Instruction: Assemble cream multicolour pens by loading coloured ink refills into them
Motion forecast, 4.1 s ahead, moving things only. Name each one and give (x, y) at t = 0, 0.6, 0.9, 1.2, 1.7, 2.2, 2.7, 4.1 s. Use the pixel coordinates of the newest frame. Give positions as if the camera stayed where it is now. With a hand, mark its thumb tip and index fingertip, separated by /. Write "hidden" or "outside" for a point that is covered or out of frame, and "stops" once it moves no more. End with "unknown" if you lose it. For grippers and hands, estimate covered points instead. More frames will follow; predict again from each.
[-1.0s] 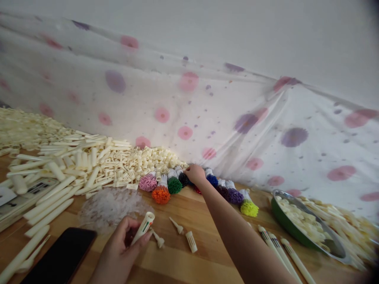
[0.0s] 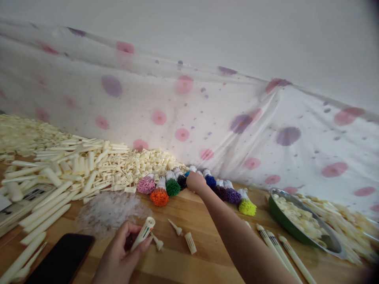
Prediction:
cream multicolour pen barrel: (143, 233) (133, 233) (134, 243) (131, 242) (133, 241) (132, 240) (152, 243) (159, 254)
black ink refill: hidden (168, 224) (161, 249) (156, 242) (158, 242) (161, 238) (189, 219) (186, 240)
left hand: (151, 234)/(145, 239) (149, 232)/(141, 227) (156, 237)/(149, 242) (154, 234)/(146, 242) (153, 229)/(146, 238) (154, 229)/(146, 238) (154, 246)/(156, 243) (156, 259)/(165, 250)

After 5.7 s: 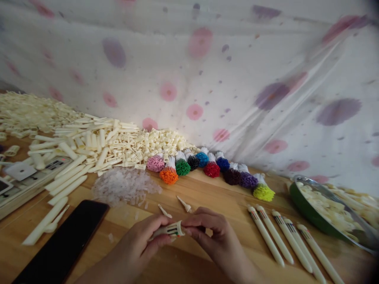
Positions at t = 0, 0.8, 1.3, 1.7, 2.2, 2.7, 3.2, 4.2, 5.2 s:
cream multicolour pen barrel: (168, 230) (169, 238) (171, 239) (171, 235) (174, 236) (174, 236) (175, 236) (164, 231) (150, 214)
left hand: (169, 233)/(176, 229) (168, 241)/(178, 235) (169, 241)/(183, 233) (170, 238)/(179, 228) (172, 241)/(179, 231) (174, 241)/(182, 232) (175, 240)/(183, 233) (173, 224)/(175, 224) (161, 209)/(157, 206)
right hand: (183, 227)/(177, 228) (189, 236)/(180, 239) (189, 237)/(183, 242) (185, 237)/(178, 241) (187, 235)/(181, 236) (187, 232)/(181, 238) (187, 233)/(180, 238) (198, 212)/(192, 205) (190, 167)/(187, 158)

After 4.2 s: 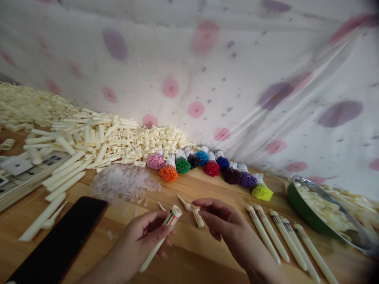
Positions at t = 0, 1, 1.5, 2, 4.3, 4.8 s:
cream multicolour pen barrel: (165, 229) (150, 212) (154, 210) (155, 211) (160, 214) (162, 216)
bundle of light blue refills: (202, 156) (202, 156) (202, 156) (197, 161) (204, 171) (204, 171)
left hand: (173, 223)/(175, 222) (161, 207)/(157, 204) (165, 212)/(160, 207) (165, 211)/(160, 208) (169, 215)/(165, 216) (166, 220)/(166, 214)
right hand: (199, 211)/(192, 204) (190, 165)/(187, 156) (187, 163)/(185, 152) (194, 165)/(193, 157) (204, 163)/(205, 161) (225, 192)/(229, 201)

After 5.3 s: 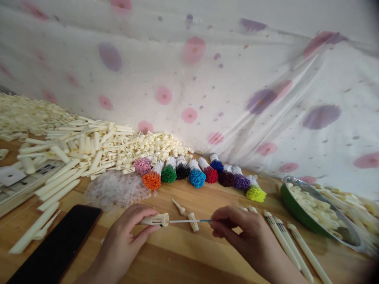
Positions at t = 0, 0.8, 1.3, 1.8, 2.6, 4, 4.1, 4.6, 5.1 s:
cream multicolour pen barrel: (154, 220) (159, 228) (163, 233) (162, 232) (165, 235) (165, 234) (166, 235) (166, 236) (166, 240)
light blue ink refill: (189, 221) (182, 229) (177, 232) (177, 231) hidden hidden hidden hidden hidden
left hand: (154, 223)/(157, 215) (158, 230)/(164, 221) (162, 237)/(169, 227) (161, 235)/(167, 225) (164, 239)/(170, 229) (159, 235)/(168, 228) (160, 234)/(169, 228) (157, 233)/(168, 230) (164, 246)/(171, 236)
right hand: (213, 220)/(212, 226) (192, 230)/(192, 237) (174, 239)/(178, 241) (181, 233)/(173, 233) (178, 232)/(172, 235) (176, 235)/(172, 236) (176, 237)/(174, 236) (174, 239)/(172, 236) (178, 236)/(173, 240)

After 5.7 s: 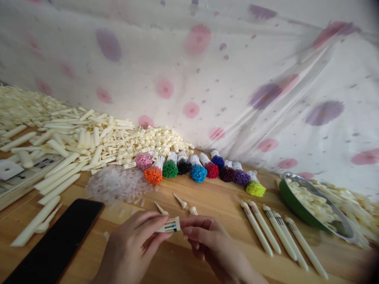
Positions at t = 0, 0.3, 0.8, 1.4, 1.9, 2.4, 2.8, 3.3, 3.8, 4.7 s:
cream multicolour pen barrel: (167, 226) (163, 223) (159, 217) (159, 215) (160, 218) (160, 219) (162, 220) (162, 220) (159, 218) (164, 225)
red ink refill: hidden hidden hidden hidden hidden hidden hidden (221, 171) (196, 217) (186, 226)
left hand: (164, 228)/(169, 218) (164, 225)/(167, 217) (162, 220)/(161, 215) (162, 219)/(161, 214) (163, 220)/(161, 216) (165, 223)/(162, 219) (165, 224)/(163, 220) (165, 223)/(164, 219) (156, 219)/(161, 215) (163, 225)/(167, 221)
right hand: (182, 230)/(176, 226) (186, 226)/(178, 220) (209, 181)/(210, 191) (210, 165)/(212, 162) (213, 166)/(214, 164) (218, 178)/(216, 178) (217, 177)/(214, 177) (219, 182)/(224, 188) (221, 219)/(218, 224) (198, 227)/(196, 235)

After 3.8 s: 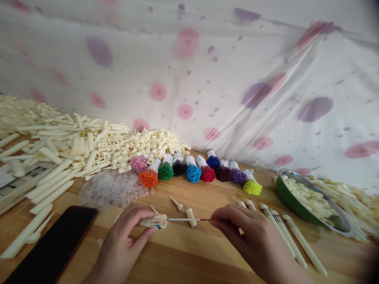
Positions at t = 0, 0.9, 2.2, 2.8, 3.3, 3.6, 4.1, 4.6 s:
cream multicolour pen barrel: (153, 222) (158, 230) (159, 232) (158, 230) (159, 231) (159, 231) (160, 233) (162, 237)
red ink refill: (189, 219) (179, 229) (175, 228) (172, 230) (173, 230) (173, 231) hidden hidden
left hand: (150, 223)/(154, 219) (157, 229)/(161, 225) (155, 231)/(162, 229) (157, 231)/(161, 228) (156, 232)/(161, 229) (157, 233)/(161, 230) (156, 234)/(162, 230) (157, 235)/(164, 233)
right hand: (214, 221)/(211, 225) (191, 229)/(189, 238) (181, 225)/(181, 233) (179, 229)/(176, 231) (179, 230)/(175, 232) (177, 232)/(171, 234) (177, 234)/(169, 238) (174, 238)/(169, 245)

